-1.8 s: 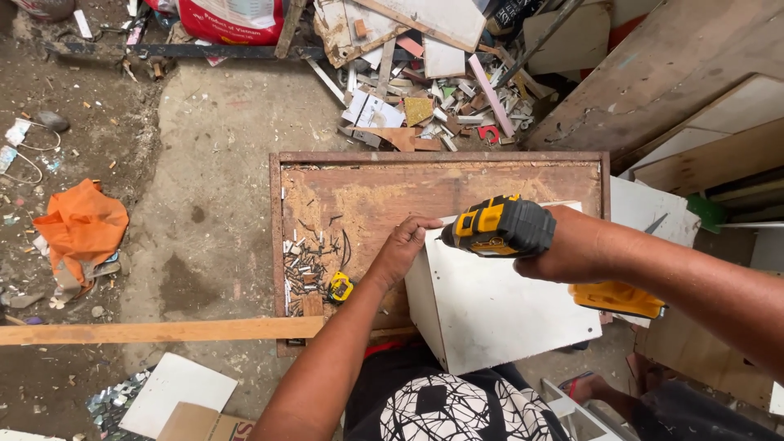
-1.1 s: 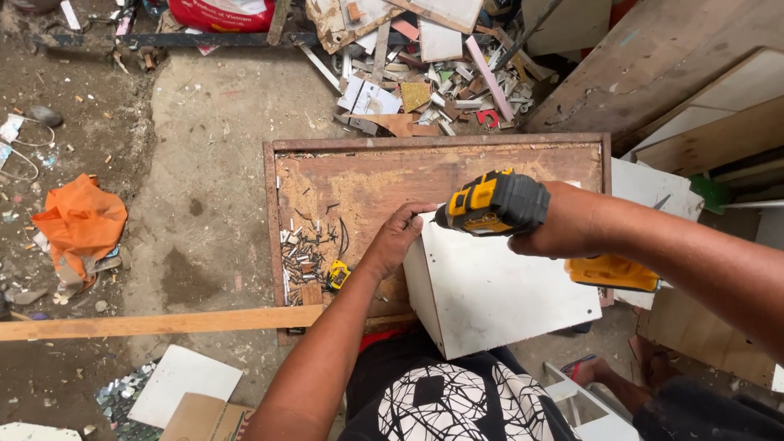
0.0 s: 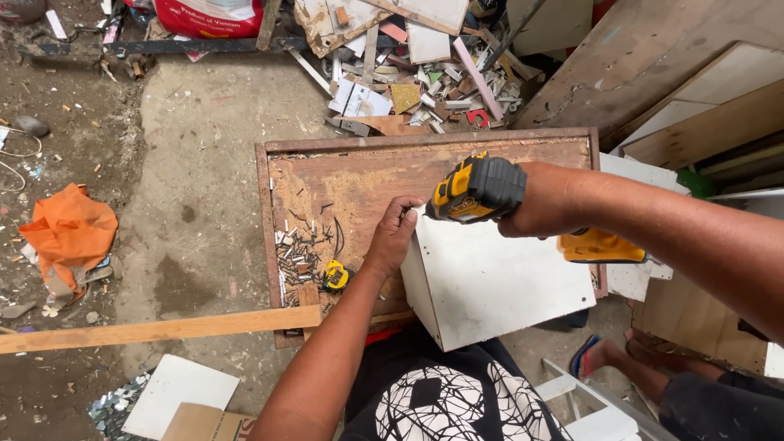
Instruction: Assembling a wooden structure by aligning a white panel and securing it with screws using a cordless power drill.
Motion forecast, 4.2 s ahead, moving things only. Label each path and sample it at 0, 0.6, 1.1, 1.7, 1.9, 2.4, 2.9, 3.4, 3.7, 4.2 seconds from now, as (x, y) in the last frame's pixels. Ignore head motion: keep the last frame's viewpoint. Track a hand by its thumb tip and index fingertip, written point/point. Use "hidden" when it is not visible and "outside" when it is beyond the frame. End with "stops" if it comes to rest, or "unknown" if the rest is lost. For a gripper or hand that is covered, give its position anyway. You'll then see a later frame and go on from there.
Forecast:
yellow and black cordless drill: (484, 194) (476, 196) (477, 196) (476, 194) (474, 195) (475, 196) (477, 192) (468, 181) stops
left hand: (414, 210)/(422, 203) (410, 210)/(422, 200) (409, 211)/(422, 202) (409, 211)/(422, 202) (409, 211)/(422, 202) (410, 208)/(424, 200) (501, 218)/(476, 164) (485, 196)/(463, 162) stops
right hand: (501, 219)/(509, 223) (497, 217)/(506, 218) (496, 219)/(505, 218) (495, 216)/(503, 216) (496, 216)/(504, 218) (496, 218)/(505, 221) (483, 217)/(493, 218) (491, 213)/(493, 218) (489, 210)/(494, 218) (490, 206)/(497, 214)

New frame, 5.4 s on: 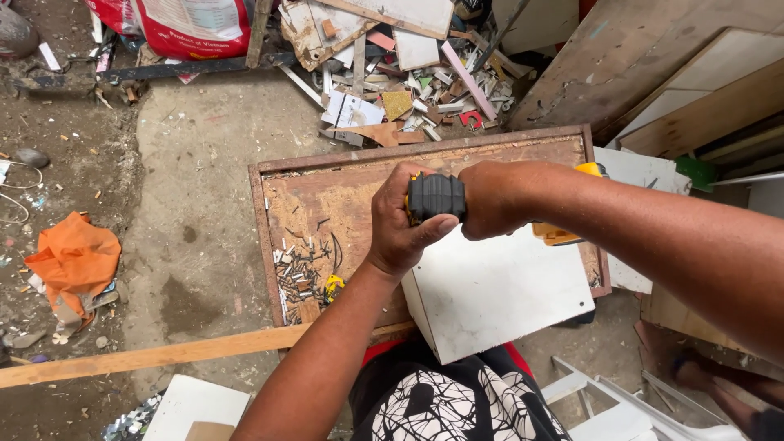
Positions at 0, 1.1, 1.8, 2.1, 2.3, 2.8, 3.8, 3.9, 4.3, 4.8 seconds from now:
yellow and black cordless drill: (440, 200) (440, 203) (437, 206) (433, 209) (435, 208) (432, 206) (539, 259) (590, 226) (654, 304) outside
white panel wooden box: (495, 278) (495, 278) (495, 278) (495, 278) (495, 278) (495, 278) (515, 278) (510, 267) stops
left hand: (455, 218)/(436, 185) (454, 225)/(435, 189) (453, 228)/(432, 193) (451, 232)/(429, 196) (452, 229)/(428, 194) (450, 227)/(428, 193) (456, 272)/(424, 239) (451, 270)/(422, 238) (473, 265)/(436, 219) (472, 253)/(425, 216)
right hand: (476, 215)/(482, 231) (473, 213)/(482, 230) (473, 218)/(478, 229) (473, 219)/(475, 227) (473, 221)/(474, 226) (475, 223)/(470, 226) (580, 286)/(570, 257) (632, 274)/(625, 245) (638, 310)/(644, 301) outside

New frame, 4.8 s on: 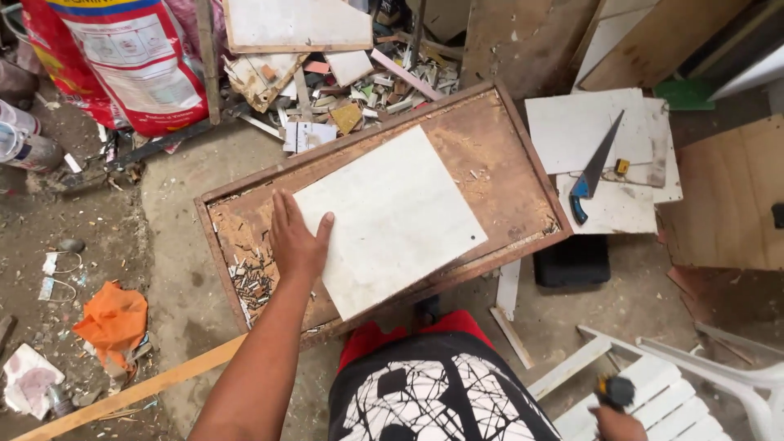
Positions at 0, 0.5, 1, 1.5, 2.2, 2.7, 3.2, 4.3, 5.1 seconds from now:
yellow and black cordless drill: (615, 394) (520, 233) (465, 203) (468, 202) (464, 201) (473, 203) (469, 201) (436, 366) (469, 360)
small dark screw: hidden hidden hidden hidden hidden hidden (295, 280) (317, 301) (317, 305)
left hand: (330, 212)/(284, 191) (340, 283)/(313, 257) (349, 317)/(331, 291) (308, 312)/(311, 301) (306, 268)/(308, 270) (318, 268)/(313, 269) (302, 280)/(300, 277) (328, 309)/(326, 278) (334, 310)/(337, 310)
right hand: (573, 401)/(591, 417) (492, 244)/(528, 222) (467, 225)/(478, 193) (465, 227)/(481, 196) (463, 223)/(478, 191) (472, 229)/(486, 197) (469, 226)/(486, 192) (410, 390)/(417, 386) (450, 394)/(437, 356)

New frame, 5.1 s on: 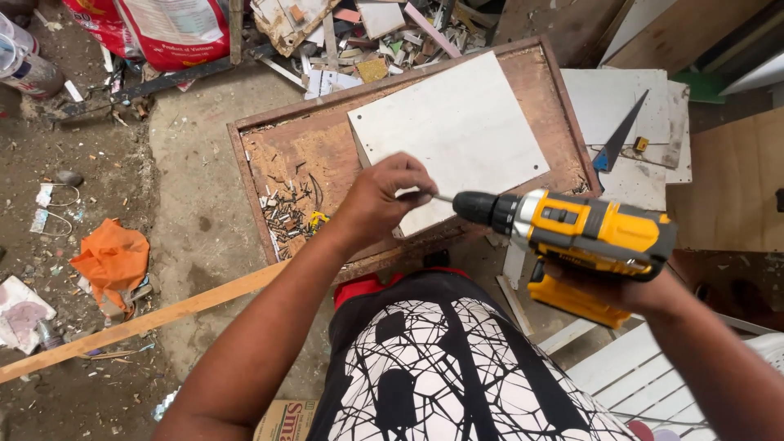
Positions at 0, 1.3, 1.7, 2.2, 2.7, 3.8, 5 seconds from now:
yellow and black cordless drill: (582, 235) (455, 202) (446, 213) (442, 202) (443, 200) (430, 200) (439, 198)
left hand: (430, 198)/(437, 196) (415, 222)/(413, 222) (412, 226)/(410, 228) (383, 211)/(384, 203) (420, 242)/(398, 242) (430, 269)/(411, 138) (461, 210)/(427, 176)
right hand: (554, 272)/(548, 233) (455, 243)/(472, 238) (457, 247)/(467, 238) (465, 233)/(468, 231) (468, 233)/(467, 233) (458, 226)/(459, 223) (469, 232)/(467, 223)

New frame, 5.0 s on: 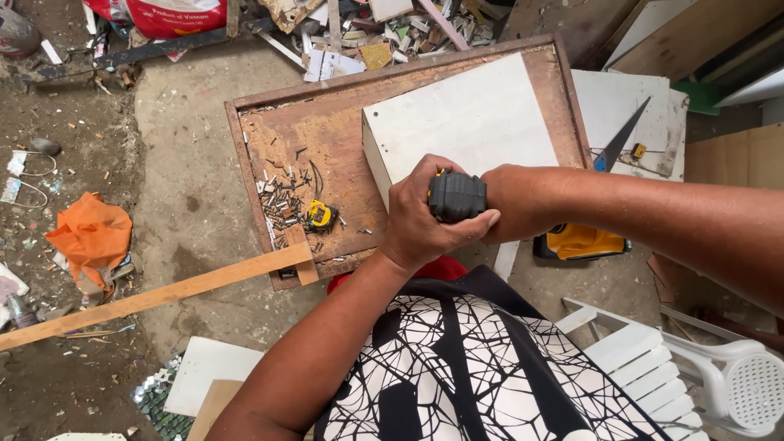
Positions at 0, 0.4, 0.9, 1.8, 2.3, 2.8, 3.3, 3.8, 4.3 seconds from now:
left hand: (487, 215)/(454, 176) (487, 211)/(455, 173) (485, 213)/(452, 172) (490, 222)/(460, 185) stops

